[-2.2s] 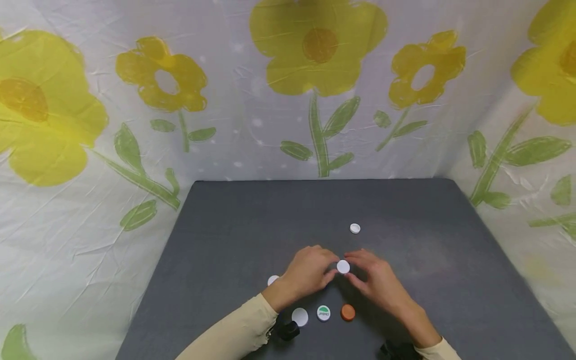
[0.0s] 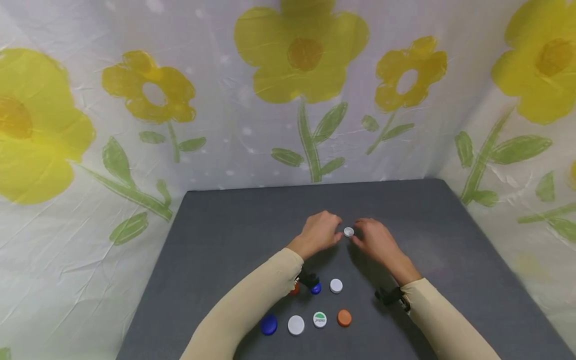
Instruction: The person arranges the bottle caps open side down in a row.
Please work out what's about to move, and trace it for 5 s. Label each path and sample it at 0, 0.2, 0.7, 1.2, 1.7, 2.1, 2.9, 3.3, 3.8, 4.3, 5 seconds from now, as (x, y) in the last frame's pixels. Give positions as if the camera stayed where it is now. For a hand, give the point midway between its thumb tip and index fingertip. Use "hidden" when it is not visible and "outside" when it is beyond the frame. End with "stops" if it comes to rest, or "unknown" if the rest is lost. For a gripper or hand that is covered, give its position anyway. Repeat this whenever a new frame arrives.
white bottle cap with gray print: (348, 232) (348, 232) (349, 231) (349, 231) (348, 229) (345, 228) (322, 242) (313, 251) (310, 257) (304, 255) (302, 252)
left hand: (335, 229) (336, 228) (335, 232) (336, 232) (336, 230) (335, 228) (314, 242) (304, 251) (302, 256) (297, 257) (295, 253)
right hand: (348, 232) (348, 233) (347, 235) (346, 234) (346, 230) (343, 229) (319, 243) (310, 251) (306, 258) (305, 254) (301, 252)

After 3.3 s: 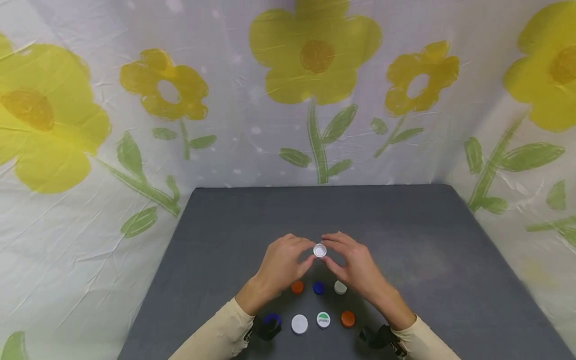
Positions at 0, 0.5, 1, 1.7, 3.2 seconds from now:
white bottle cap with gray print: (320, 250) (318, 256) (312, 254) (309, 251) (345, 272)
left hand: (311, 251) (308, 255) (304, 256) (301, 252) (334, 272)
right hand: (316, 251) (312, 257) (312, 254) (307, 252) (341, 271)

